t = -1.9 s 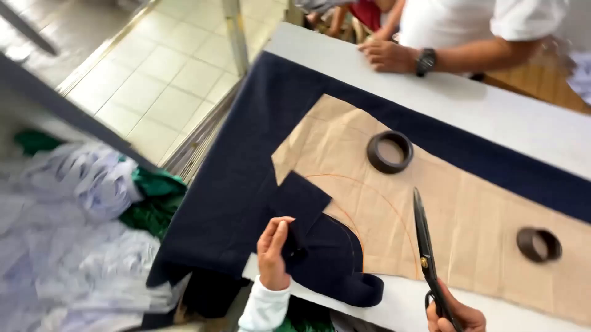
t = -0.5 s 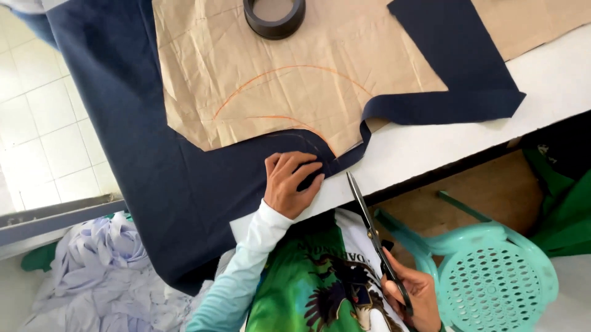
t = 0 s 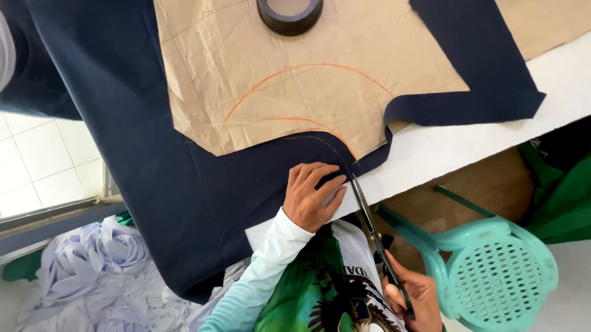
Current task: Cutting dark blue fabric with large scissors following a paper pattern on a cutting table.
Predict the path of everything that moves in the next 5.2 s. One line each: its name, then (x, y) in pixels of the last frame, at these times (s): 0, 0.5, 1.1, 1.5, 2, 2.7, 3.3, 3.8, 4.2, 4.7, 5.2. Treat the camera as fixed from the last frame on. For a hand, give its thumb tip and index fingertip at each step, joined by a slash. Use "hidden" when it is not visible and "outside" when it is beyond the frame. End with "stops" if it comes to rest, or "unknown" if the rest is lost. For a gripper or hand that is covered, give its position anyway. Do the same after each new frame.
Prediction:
large black-handled scissors: (377, 240) (376, 229) (375, 228) (375, 228) (376, 232) (378, 223) (386, 219) (387, 211) (391, 212) (387, 203) (395, 199)
left hand: (346, 185)/(344, 179) (343, 183)/(343, 180) (343, 183)/(344, 180) (343, 183)/(344, 182) (341, 182)/(343, 185) (330, 183)/(329, 181) (333, 196)/(335, 185) (331, 195)/(333, 183) stops
right hand: (385, 285)/(387, 249) (383, 274)/(385, 240) (382, 274)/(383, 239) (380, 274)/(383, 240) (382, 279)/(386, 244) (388, 268)/(389, 236) (402, 266)/(399, 233) (407, 257)/(402, 222) (413, 258)/(408, 223) (408, 247)/(403, 213) (422, 242)/(411, 209)

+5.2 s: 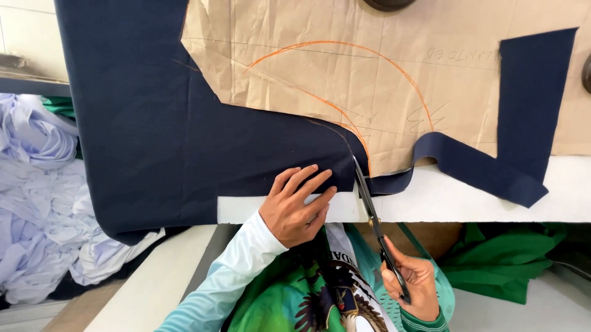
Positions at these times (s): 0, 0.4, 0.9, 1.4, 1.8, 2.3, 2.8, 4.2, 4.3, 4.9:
large black-handled scissors: (375, 223) (381, 225) (380, 205) (386, 202) (388, 193) (396, 186) (397, 169) (403, 152) stops
brown paper pattern: (388, 76) (388, 76) (388, 76) (388, 76) (388, 76) (388, 76) (388, 76) (428, 44) (432, 42) (435, 40)
left hand: (325, 201)/(334, 192) (324, 202)/(333, 193) (323, 207)/(333, 191) (323, 208)/(333, 192) (321, 211)/(333, 190) (322, 209)/(333, 191) (323, 210)/(332, 191) (236, 116)/(247, 93) (240, 102)/(260, 74) (259, 61)/(258, 28)
right hand: (383, 273)/(386, 238) (392, 275)/(390, 239) (393, 256)/(392, 218) (403, 254)/(401, 216) (409, 241)/(403, 204) (422, 234)/(413, 195) (432, 213)/(417, 177) (448, 188)/(425, 154) (449, 187)/(426, 154) (452, 184)/(427, 152)

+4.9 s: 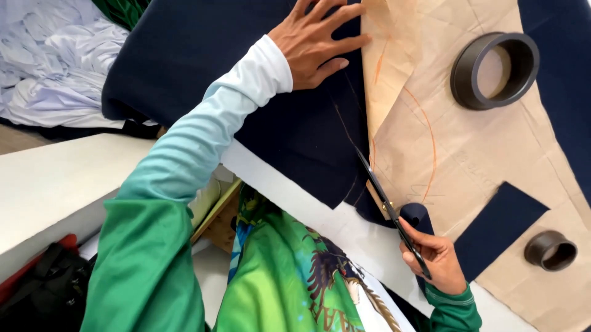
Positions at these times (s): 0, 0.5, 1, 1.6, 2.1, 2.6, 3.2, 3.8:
large black-handled scissors: (388, 207) (383, 199) (384, 199) (382, 193) (379, 193) (375, 184) (373, 180) (371, 171)
brown paper pattern: (471, 148) (468, 142) (466, 141) (463, 138) (462, 137) (462, 138) (461, 135) (459, 129)
left hand: (346, 61)/(367, 38) (335, 66)/(364, 39) (333, 77)/(364, 39) (328, 57)/(362, 39) (328, 56)/(361, 38) (326, 54)/(362, 37) (325, 54)/(361, 31) (326, 48)/(356, 34)
right hand: (404, 254)/(402, 219) (399, 247)/(397, 212) (401, 246)/(398, 212) (397, 244)/(395, 207) (391, 240)/(392, 205) (388, 232)/(388, 198) (386, 229)/(387, 193) (385, 220)/(386, 185)

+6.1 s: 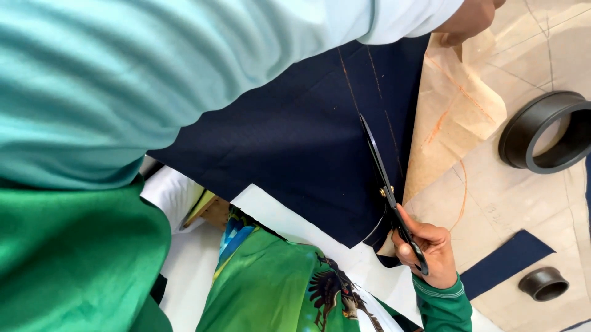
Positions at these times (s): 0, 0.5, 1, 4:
large black-handled scissors: (388, 192) (388, 189) (381, 182) (372, 144)
right hand: (400, 249)/(401, 209) (402, 247)/(400, 204) (391, 240)/(395, 198) (372, 206)/(383, 166)

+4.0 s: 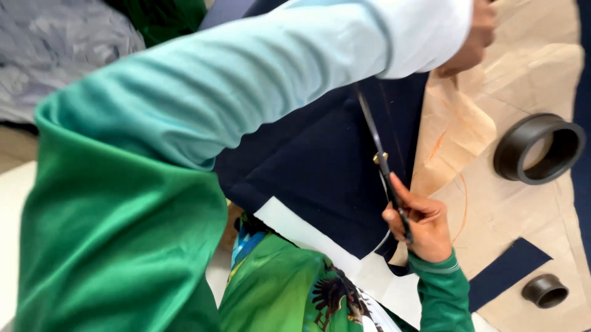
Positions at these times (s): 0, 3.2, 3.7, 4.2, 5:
large black-handled scissors: (381, 160) (466, 282) hidden hidden outside
brown paper pattern: (508, 203) (475, 188) stops
left hand: (437, 69)/(443, 53) outside (345, 139)/(375, 101) outside (384, 329)/(411, 324)
right hand: (384, 217)/(392, 180) (430, 298)/(449, 287) unknown

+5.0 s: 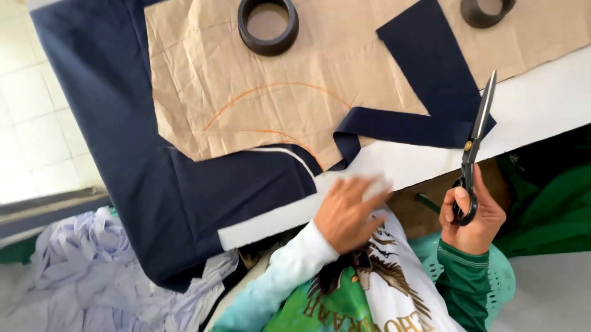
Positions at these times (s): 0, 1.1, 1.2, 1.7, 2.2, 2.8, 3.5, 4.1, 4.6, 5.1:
large black-handled scissors: (472, 149) (578, 197) (589, 202) outside outside outside outside outside outside outside
dark blue fabric offcut strip: (443, 103) (526, 96) (422, 72) outside (437, 48) (423, 53) outside outside stops
left hand: (381, 217)/(384, 191) (489, 201)/(470, 178) (379, 105)/(372, 69) outside (440, 68)/(444, 46) (440, 63)/(441, 63) unknown
right hand: (458, 192)/(475, 168) (544, 228)/(563, 215) (549, 232)/(573, 221) outside outside outside outside outside outside outside

